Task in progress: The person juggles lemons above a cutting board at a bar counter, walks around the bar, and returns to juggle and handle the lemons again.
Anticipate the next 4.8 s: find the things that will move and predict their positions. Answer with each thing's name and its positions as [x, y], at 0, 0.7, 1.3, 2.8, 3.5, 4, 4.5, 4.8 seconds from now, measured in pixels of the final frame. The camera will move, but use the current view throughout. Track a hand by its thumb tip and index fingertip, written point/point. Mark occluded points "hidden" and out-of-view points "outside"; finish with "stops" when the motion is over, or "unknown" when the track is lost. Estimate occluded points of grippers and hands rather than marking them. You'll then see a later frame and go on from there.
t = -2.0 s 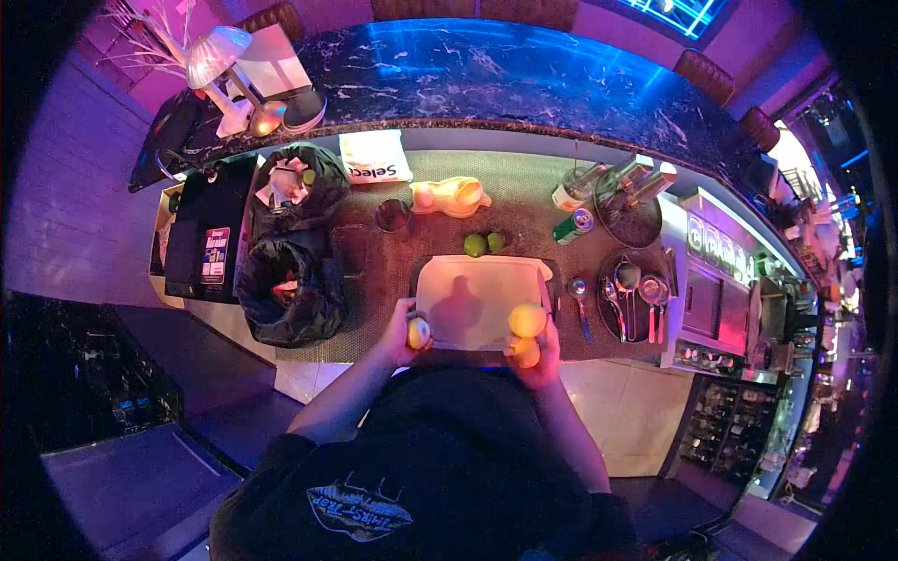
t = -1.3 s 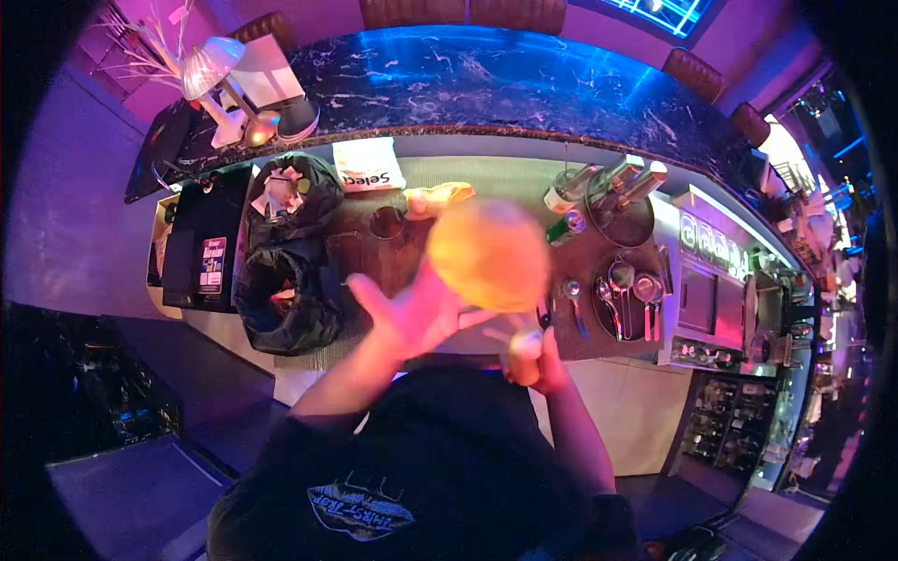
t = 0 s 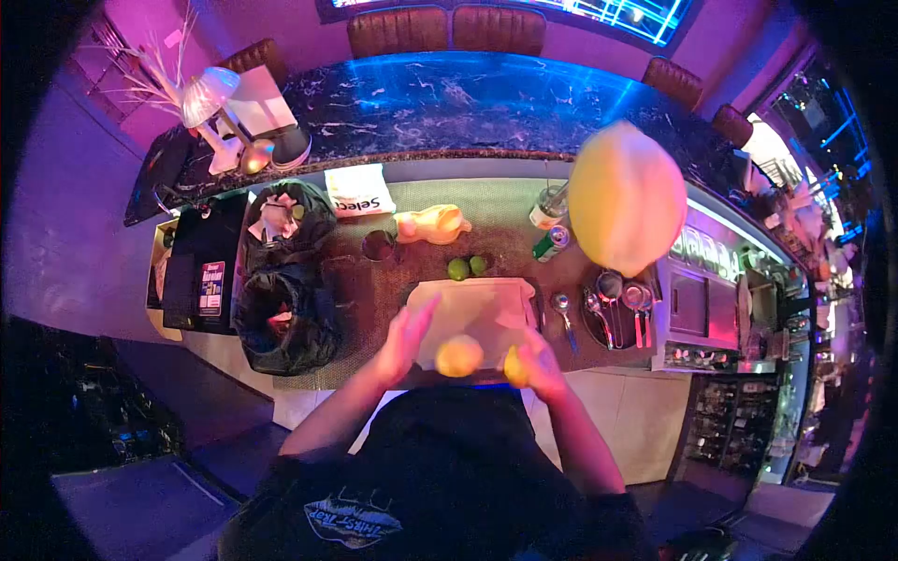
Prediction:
yellow lemon: [459, 356] [416, 332] [411, 337] [434, 365] [433, 366] [433, 368] [494, 333] [597, 228]
yellow lemon: [626, 198] [551, 300] [502, 356] [513, 339] [408, 333] [390, 368] [394, 345] [442, 352]
yellow lemon: [516, 366] [479, 378] hidden hidden hidden [424, 326] stops
left hand: [403, 302]/[444, 298] [403, 345]/[389, 331] [413, 349]/[401, 336] [423, 340]/[421, 319] [396, 298]/[429, 299] [389, 350]/[387, 352] [401, 338]/[396, 338] [440, 330]/[455, 342]
right hand: [523, 350]/[514, 310] [466, 359]/[463, 355] [509, 338]/[498, 340] [527, 326]/[508, 330] [524, 350]/[540, 333] [510, 340]/[514, 321] [481, 327]/[482, 318] [520, 307]/[517, 266]

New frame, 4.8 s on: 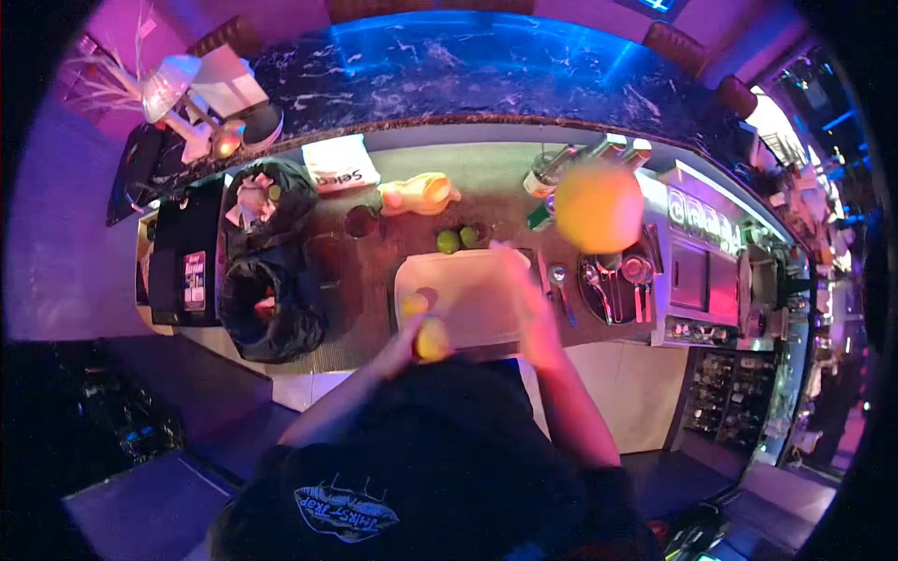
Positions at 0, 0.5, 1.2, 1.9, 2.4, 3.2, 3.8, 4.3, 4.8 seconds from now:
yellow lemon: [599, 206] [555, 286] [451, 341] [588, 174] [481, 236] stops
yellow lemon: [431, 338] [425, 294] [603, 250] [439, 313] [458, 311] [389, 342] [509, 213] [545, 143] [597, 190]
yellow lemon: [414, 304] [414, 304] [414, 304] hidden hidden [480, 290] [477, 348] [490, 338] [412, 253]
left hand: [427, 315]/[444, 325] [414, 268]/[440, 262] [431, 333]/[455, 319] [423, 283]/[450, 278] [445, 285]/[471, 288] [374, 326]/[396, 333] [442, 284]/[467, 277] [443, 310]/[460, 284] [395, 275]/[417, 258]
right hand: [512, 298]/[509, 247] [576, 265]/[541, 253] [520, 329]/[527, 288] [539, 298]/[517, 254] [503, 307]/[506, 304] [483, 284]/[476, 282] [489, 328]/[467, 330] [498, 316]/[485, 301] [646, 256]/[583, 198]

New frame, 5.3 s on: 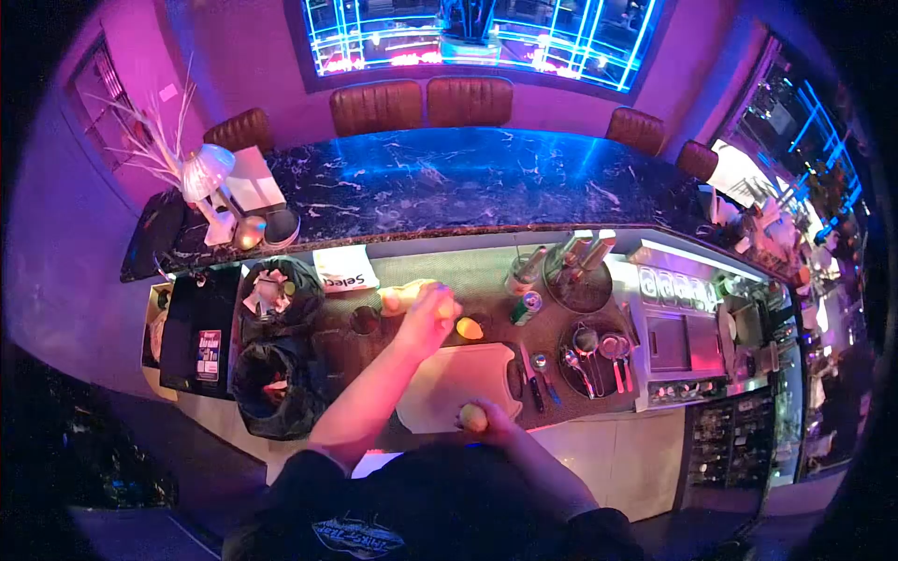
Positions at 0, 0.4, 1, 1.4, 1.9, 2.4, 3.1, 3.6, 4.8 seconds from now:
yellow lemon: [473, 417] [423, 377] [515, 281] [510, 272] [503, 261] [547, 213] [476, 400] [462, 386] [553, 304]
yellow lemon: [443, 307] [522, 286] [407, 345] [455, 319] hidden hidden [557, 224] [607, 216] [432, 369]
left hand: [439, 290]/[447, 291] [408, 355]/[432, 360] [389, 331]/[420, 330] [403, 308]/[446, 289] [417, 354]/[446, 315] [421, 361]/[458, 347] [449, 345]/[454, 323] [450, 360]/[463, 348] [421, 349]/[443, 333]
right hand: [473, 402]/[460, 408] [520, 332]/[502, 307] [522, 311]/[500, 297] [488, 374]/[472, 379] [468, 398]/[456, 393] [481, 379]/[464, 377] [474, 387]/[462, 380] [521, 334]/[506, 321] [545, 340]/[525, 314]

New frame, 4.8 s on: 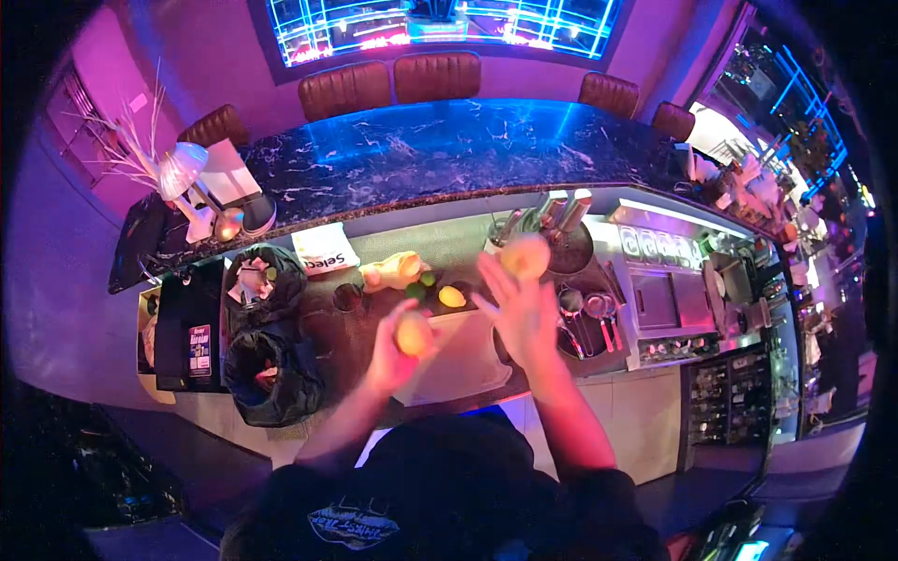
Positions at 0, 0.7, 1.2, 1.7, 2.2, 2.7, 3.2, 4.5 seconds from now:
yellow lemon: [525, 257] [452, 356] [443, 347] [437, 211] [481, 374] [406, 371] [371, 309] [420, 242]
yellow lemon: [413, 334] [638, 196] [502, 322] [488, 348] [513, 230] [503, 323] [463, 373] [463, 381]
left hand: [399, 315]/[421, 298] [444, 339]/[460, 336] [424, 325]/[440, 319] [394, 230]/[429, 218] [447, 266]/[474, 256] [400, 354]/[411, 350] [326, 287]/[379, 262] [408, 329]/[418, 303]
right hand: [519, 293]/[498, 269] [505, 325]/[498, 307] [521, 317]/[498, 315] [501, 327]/[485, 334] [485, 356]/[478, 362] [519, 314]/[498, 312] [468, 358]/[456, 358] [457, 366]/[446, 372]

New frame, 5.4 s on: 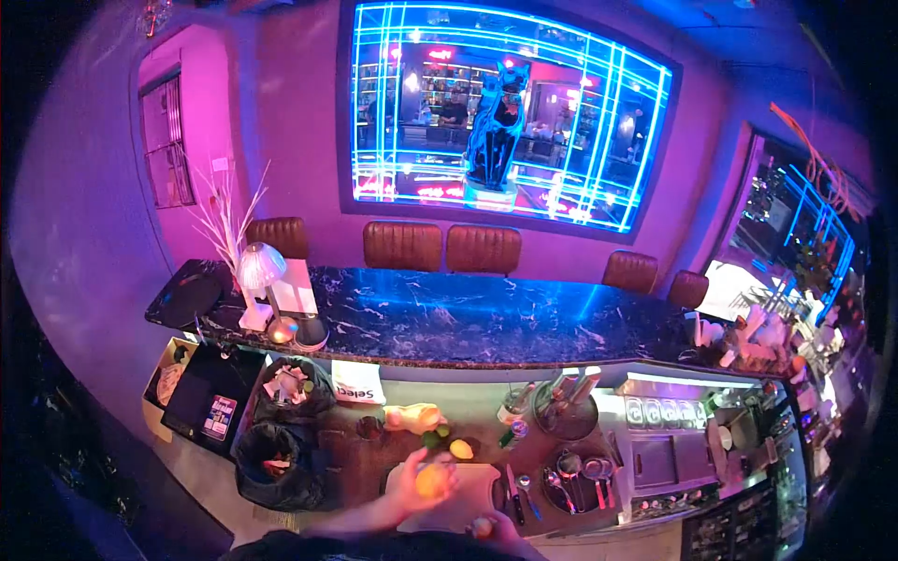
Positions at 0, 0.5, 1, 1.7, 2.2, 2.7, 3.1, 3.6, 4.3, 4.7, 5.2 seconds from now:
yellow lemon: [481, 527] [501, 348] [458, 491] [513, 295] [546, 310] [527, 404] [486, 475] [462, 447] [576, 266] [513, 445] [507, 474]
yellow lemon: [431, 481] [450, 502] [532, 376] [454, 512] [469, 465] [455, 414] [495, 260] [534, 315] [465, 482] [473, 419] [495, 409]
left hand: [420, 449]/[443, 455] [415, 445]/[435, 430] [409, 428]/[437, 420] [426, 399]/[467, 386] [458, 444]/[462, 431] [445, 394]/[466, 391] [465, 376]/[470, 359] [444, 428]/[454, 420] [457, 442]/[462, 428] [468, 413]/[475, 400] [497, 433]/[499, 412]
right hand: [482, 517]/[474, 518] [454, 491]/[445, 486] [459, 477]/[454, 461] [459, 505]/[446, 500] [475, 443]/[467, 422] [532, 411]/[521, 407] [489, 461]/[482, 468] [486, 423]/[472, 413] [466, 466]/[457, 451] [523, 428]/[507, 430] [516, 466]/[498, 459]

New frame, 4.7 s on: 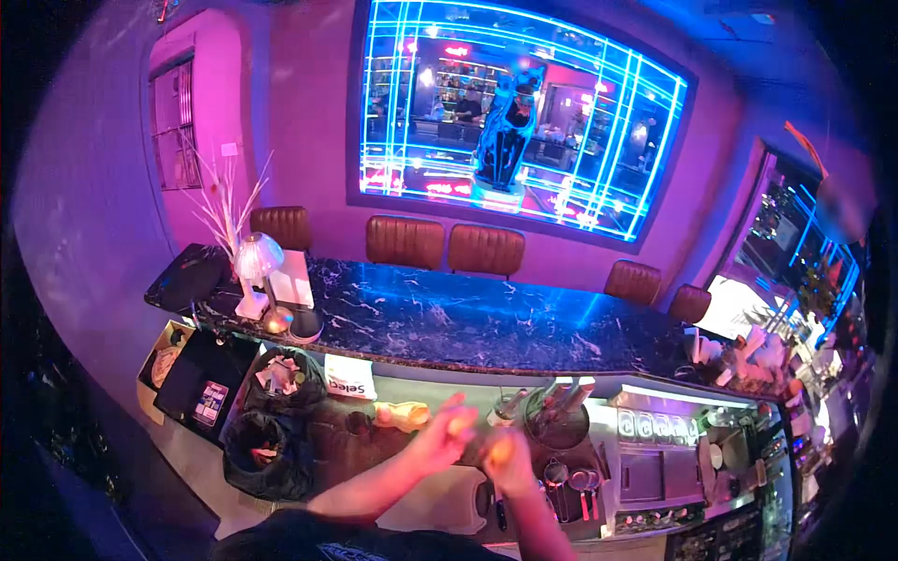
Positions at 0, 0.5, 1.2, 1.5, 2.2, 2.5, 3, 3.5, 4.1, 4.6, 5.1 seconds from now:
yellow lemon: [498, 452] [491, 480] [458, 501] [513, 469] [435, 509] [383, 528] [340, 506] [450, 498] [468, 516] [455, 512] [421, 486]
yellow lemon: [459, 424] [483, 415] [493, 484] [470, 487] [505, 454] [434, 526] [416, 528] [345, 495] [423, 519] [530, 436] [502, 451]
left hand: [454, 418]/[463, 404] [483, 439]/[487, 417] [460, 486]/[473, 496] [438, 463]/[448, 453] [404, 480]/[427, 476] [366, 498]/[400, 496] [328, 484]/[382, 450] [335, 476]/[341, 484] [410, 485]/[444, 489] [417, 479]/[438, 471] [421, 470]/[429, 470]
right hand: [510, 436]/[493, 437] [500, 473]/[483, 465] [495, 475]/[485, 475] [476, 475]/[471, 456] [437, 506]/[429, 493] [452, 512]/[433, 516] [420, 514]/[413, 504] [470, 487]/[456, 480] [477, 503]/[465, 504] [467, 489]/[454, 485] [513, 441]/[492, 434]

